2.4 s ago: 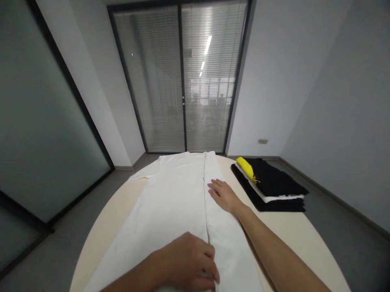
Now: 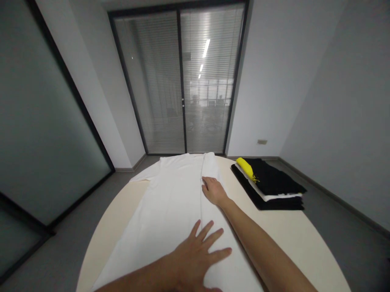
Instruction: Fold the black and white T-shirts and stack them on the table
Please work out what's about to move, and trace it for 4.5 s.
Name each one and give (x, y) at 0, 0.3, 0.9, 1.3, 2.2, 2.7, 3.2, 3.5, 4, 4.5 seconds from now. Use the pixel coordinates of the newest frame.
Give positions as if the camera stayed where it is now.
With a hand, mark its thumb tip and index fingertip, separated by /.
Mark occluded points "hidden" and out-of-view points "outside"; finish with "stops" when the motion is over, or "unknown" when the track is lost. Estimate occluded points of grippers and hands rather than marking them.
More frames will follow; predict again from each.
white T-shirt: (183, 213) (185, 217) (185, 216) (182, 209) (181, 202) (181, 203) (182, 205) (183, 206) (186, 205) (190, 209)
left hand: outside/(233, 250) outside/(245, 264) (229, 230)/(224, 224) (211, 207)/(212, 193) (212, 207)/(214, 195) (212, 208)/(213, 195) (213, 208)/(211, 192) (213, 208)/(212, 192) (219, 204)/(218, 189) (174, 184)/(169, 180)
right hand: (204, 185)/(203, 178) (207, 190)/(205, 182) (213, 192)/(210, 189) (212, 174)/(213, 174) (208, 159)/(210, 161) (203, 165)/(208, 162) (217, 167)/(217, 165) (222, 169)/(221, 168) (226, 167)/(224, 167) (211, 170)/(217, 167)

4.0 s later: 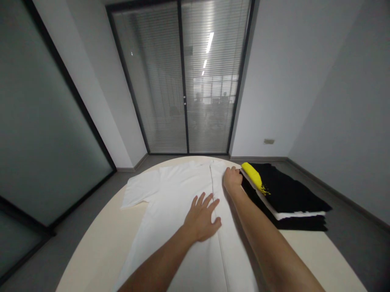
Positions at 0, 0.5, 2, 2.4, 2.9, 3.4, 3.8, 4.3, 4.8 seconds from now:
white T-shirt: (183, 217) (187, 222) (184, 227) (185, 227) (184, 226) (184, 226) (184, 225) (183, 226) (181, 221)
left hand: (220, 220)/(220, 200) (169, 193)/(164, 186) (149, 200)/(154, 190) (148, 202)/(152, 200) (148, 200)/(151, 201) (150, 197)/(151, 196) stops
right hand: (229, 172)/(227, 172) (212, 176)/(219, 172) (195, 184)/(193, 181) (197, 183)/(191, 180) (195, 183)/(191, 182) (190, 183)/(189, 181) (190, 184)/(188, 182) (183, 177)/(181, 173) (173, 171)/(168, 167)

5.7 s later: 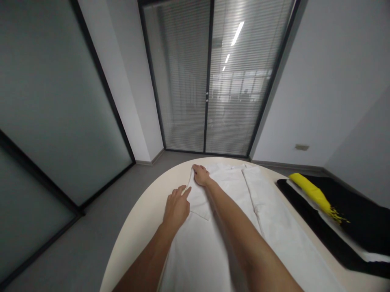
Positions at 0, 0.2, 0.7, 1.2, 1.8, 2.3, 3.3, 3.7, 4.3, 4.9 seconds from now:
white T-shirt: (213, 230) (214, 231) (217, 234) (222, 241) (229, 245) (248, 253) (251, 242) (250, 237) (253, 235) (259, 242)
left hand: (184, 201)/(190, 190) (186, 203)/(191, 191) (186, 200)/(181, 200) (189, 203)/(189, 200) (210, 220)/(208, 215) (239, 252)/(241, 245) (245, 260)/(257, 253) (258, 277)/(266, 286) (266, 276)/(277, 282) (266, 291)/(282, 264)
right hand: (196, 173)/(192, 167) (195, 173)/(193, 167) (193, 177)/(193, 176) (199, 190)/(200, 187) (205, 189)/(205, 189) (225, 189)/(224, 182) (227, 186)/(223, 177) (227, 183)/(224, 176) (233, 181)/(228, 174) (244, 189)/(246, 183)

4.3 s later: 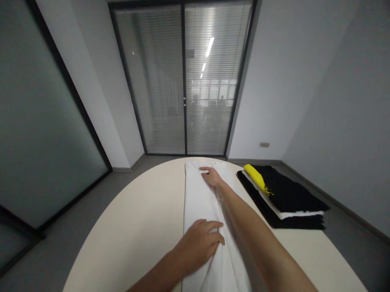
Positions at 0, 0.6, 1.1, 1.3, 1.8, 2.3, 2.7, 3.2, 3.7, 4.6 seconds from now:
white T-shirt: (214, 217) (218, 222) (223, 228) (222, 226) (211, 217) (209, 222) (211, 231) (212, 236) stops
left hand: (217, 244)/(225, 247) (217, 256)/(229, 233) (220, 245)/(222, 219) (217, 236)/(218, 211) (209, 213)/(213, 196) (203, 213)/(206, 203) (192, 263)/(189, 254) outside/(219, 269) outside outside
right hand: (202, 176)/(199, 170) (211, 181)/(213, 176) (215, 191)/(218, 181) unknown

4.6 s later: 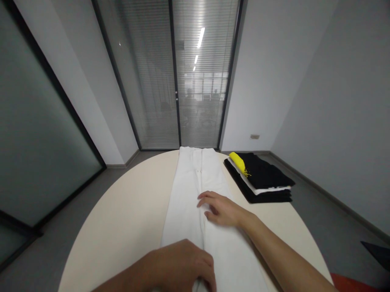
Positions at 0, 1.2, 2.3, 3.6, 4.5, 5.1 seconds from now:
white T-shirt: (197, 211) (199, 211) (197, 204) (198, 210) (201, 211) (204, 206)
left hand: outside (220, 291)/(237, 274) (199, 258)/(204, 214) (195, 285)/(211, 257) unknown
right hand: (210, 214)/(199, 208) (206, 200)/(203, 202) (196, 172)/(200, 176) (201, 199)/(199, 186) (210, 219)/(206, 214) (216, 253)/(213, 243)

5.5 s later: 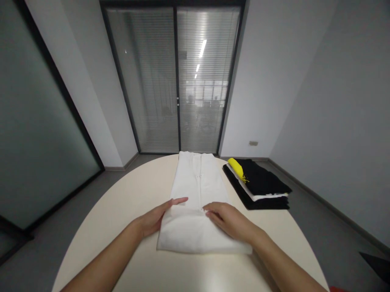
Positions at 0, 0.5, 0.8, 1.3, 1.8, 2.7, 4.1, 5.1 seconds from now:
white T-shirt: (201, 206) (200, 200) (198, 198) (197, 195) (198, 223) (198, 212) (196, 204) (193, 230)
left hand: (178, 202)/(188, 201) (180, 199)/(182, 196) (178, 200)/(176, 190) (179, 236)/(185, 236) (179, 241)/(185, 232) (172, 195)/(172, 194) (177, 249)/(181, 247) (174, 215)/(177, 208)
right hand: (207, 213)/(202, 214) (203, 200)/(199, 199) (205, 209)/(201, 202) (212, 235)/(207, 237) (212, 267)/(208, 259) (221, 199)/(215, 199) (212, 251)/(209, 249) (212, 216)/(210, 213)

